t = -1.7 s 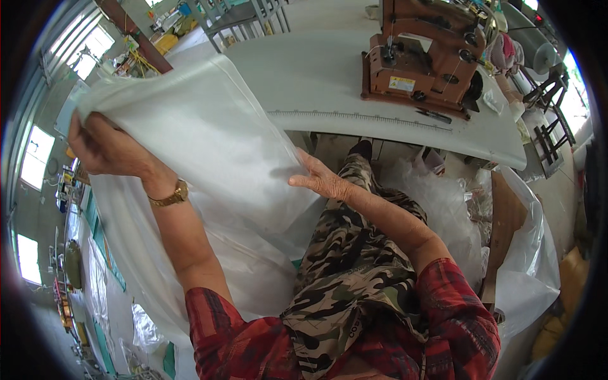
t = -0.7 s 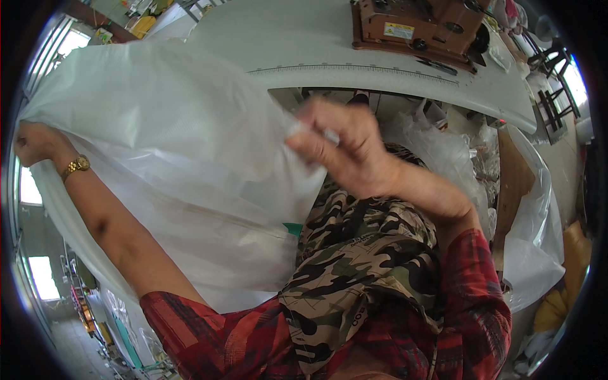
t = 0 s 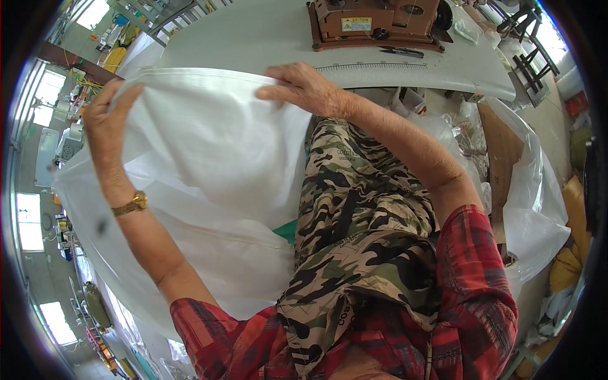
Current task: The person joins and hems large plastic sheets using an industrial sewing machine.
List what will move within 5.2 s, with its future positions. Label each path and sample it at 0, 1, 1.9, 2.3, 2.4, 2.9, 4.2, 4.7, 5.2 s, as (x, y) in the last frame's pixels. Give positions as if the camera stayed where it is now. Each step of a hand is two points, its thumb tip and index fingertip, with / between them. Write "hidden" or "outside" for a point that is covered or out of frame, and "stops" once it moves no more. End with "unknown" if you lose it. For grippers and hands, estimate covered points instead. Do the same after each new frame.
large white woven plastic sheet: (214, 161) (287, 171) (310, 153) (303, 149) (297, 146) (271, 165) (183, 221) (216, 226) (247, 200)
smaller white plastic sheet: (532, 195) (532, 195) (532, 195) (541, 205) (543, 198) (547, 200) (492, 146) (342, 119) (346, 117)
left hand: (142, 89)/(138, 85) (293, 122)/(303, 106) (370, 130)/(366, 123) (381, 136)/(374, 129) (382, 142)/(371, 133) (366, 136)/(380, 104) (227, 141)/(229, 137) (131, 173)/(131, 162) (209, 115)/(205, 110)
right hand: (260, 95)/(271, 92) (335, 140)/(337, 131) (486, 218)/(488, 221) (533, 259)/(529, 257) (558, 253)/(555, 248) (426, 236)/(427, 241) (398, 205)/(374, 206) (403, 108)/(397, 103) (403, 71)/(402, 72)

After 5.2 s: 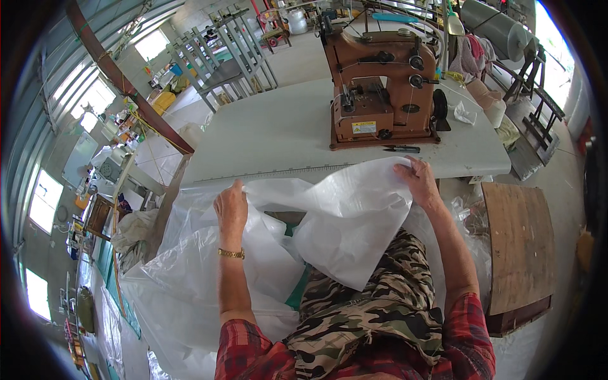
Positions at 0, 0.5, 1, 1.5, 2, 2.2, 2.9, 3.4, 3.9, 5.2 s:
large white woven plastic sheet: (261, 266) (263, 272) (235, 271) (275, 256) (270, 265) (274, 262) (283, 257) (313, 250) (297, 235) (285, 220)
smaller white plastic sheet: (347, 209) (349, 200) (347, 198) (349, 243) (348, 252) (349, 254) (348, 251) (338, 242) (335, 239) (330, 224)
left hand: (241, 193)/(238, 188) (264, 223)/(252, 214) (365, 267)/(368, 262) (382, 222)/(380, 215) (376, 220)/(370, 216) (376, 218)/(369, 216) (373, 219)/(374, 213) (316, 183)/(313, 178) (274, 158)/(271, 155) (236, 118)/(231, 121)
right hand: (397, 168)/(398, 167) (403, 151)/(406, 161) (389, 152)/(393, 157) (379, 212)/(374, 214) (380, 222)/(383, 219) (380, 223)/(382, 219) (383, 219)/(388, 218) (377, 230)/(383, 231) (385, 228)/(386, 228) (382, 250)/(385, 247)

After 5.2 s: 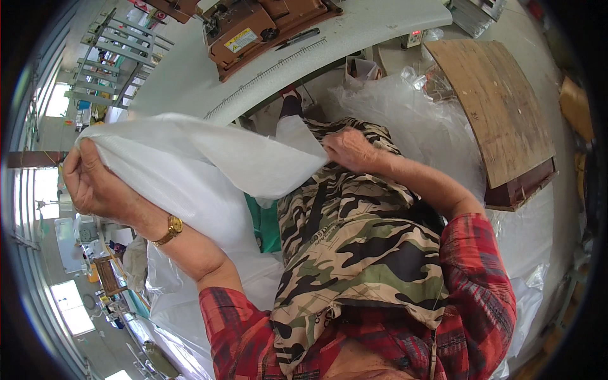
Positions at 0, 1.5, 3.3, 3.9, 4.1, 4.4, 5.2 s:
large white woven plastic sheet: (185, 190) (212, 175) (229, 193) (255, 184) (256, 177) (243, 174) (207, 214)
smaller white plastic sheet: (257, 157) (286, 129) (261, 179) (297, 136) (296, 138) (287, 128) (276, 135)
left hand: (83, 142)/(86, 145) (168, 57)/(167, 58) (149, 77)/(142, 80) (256, 66)/(247, 69) (259, 68)/(253, 67) (243, 72)/(240, 63) (242, 60)/(238, 57)
right hand: (334, 154)/(336, 149) (249, 118)/(243, 107) (276, 151)/(276, 144) (258, 85)/(270, 74) (260, 77)/(278, 92) (268, 62)/(279, 80) (268, 46)/(282, 68)

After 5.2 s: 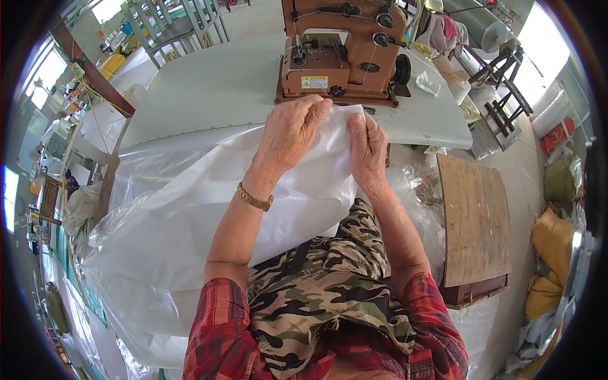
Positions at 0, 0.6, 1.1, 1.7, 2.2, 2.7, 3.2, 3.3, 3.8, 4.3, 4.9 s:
large white woven plastic sheet: (219, 214) (210, 220) (205, 226) (199, 207) (211, 206) (211, 201) (219, 189) (217, 188) (226, 166) (227, 163) (209, 175)
smaller white plastic sheet: (318, 180) (315, 188) (303, 188) (295, 178) (308, 167) (302, 162) (301, 154) (298, 153) (289, 142) stops
left hand: (330, 107)/(324, 100) (338, 115)/(328, 117) (328, 104)/(318, 118) (332, 69)/(317, 75) (335, 78)/(319, 88) (325, 73)/(316, 84) (316, 68)/(304, 78) (315, 67)/(301, 77) (303, 61)/(296, 67) (292, 64)/(287, 65) (289, 59)/(285, 58)
right hand: (358, 112)/(347, 131) (348, 113)/(348, 131) (332, 135)/(336, 110) (328, 147)/(334, 141) (325, 104)/(329, 113) (327, 97)/(331, 93) (324, 99)/(324, 74) (320, 95)/(320, 74) (312, 81)/(307, 66) (306, 82)/(304, 71) (306, 77)/(301, 65)

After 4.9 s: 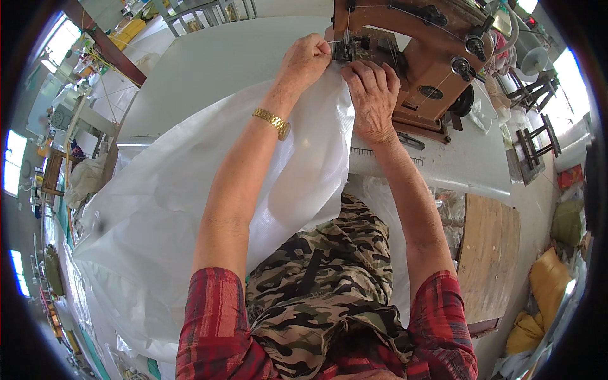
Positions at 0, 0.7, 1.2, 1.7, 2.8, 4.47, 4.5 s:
large white woven plastic sheet: (214, 195) (209, 193) (210, 177) (211, 177) (216, 175) (225, 219) (225, 223)
smaller white plastic sheet: (309, 166) (303, 161) (301, 159) (300, 158) (293, 177) (328, 214) (329, 209)
left hand: (327, 55)/(322, 53) (322, 57)/(319, 56) (323, 52)/(320, 50) (325, 43)/(320, 40) (150, 307)/(144, 285) (261, 275)/(261, 268) (261, 275)/(261, 270)
right hand: (348, 86)/(344, 69) (344, 89)/(341, 77) (346, 86)/(342, 71) (345, 86)/(344, 65) (321, 197)/(325, 185) (293, 271)/(303, 263) (300, 261)/(310, 253)

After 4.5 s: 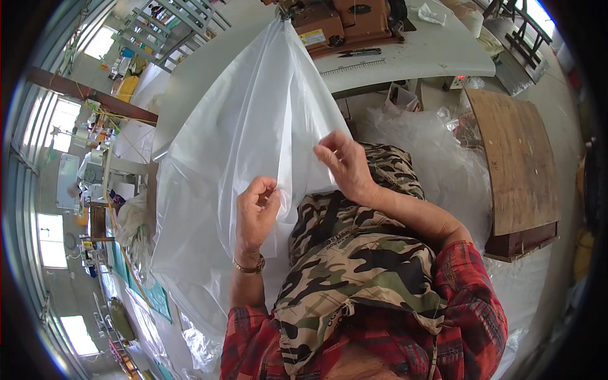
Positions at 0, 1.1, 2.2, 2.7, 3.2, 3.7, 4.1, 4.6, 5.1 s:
large white woven plastic sheet: (237, 152) (243, 149) (243, 151) (229, 141) (194, 123) (235, 165) (234, 176) stops
smaller white plastic sheet: (315, 119) (323, 146) (320, 163) (284, 146) hidden hidden hidden hidden hidden
left hand: (278, 192)/(277, 188) (292, 180)/(290, 187) (292, 184)/(297, 182) (216, 173)/(217, 172) (247, 189)/(247, 183) (291, 186)/(291, 183) (303, 180)/(300, 176) (310, 178)/(309, 178) (302, 174)/(299, 166)
right hand: (308, 169)/(317, 164) (294, 226)/(297, 216) (301, 226)/(307, 218) (291, 147)/(304, 125) (233, 151)/(240, 134) (285, 220)/(278, 212) (306, 163)/(297, 157) (305, 149)/(301, 148) (302, 149)/(300, 145)

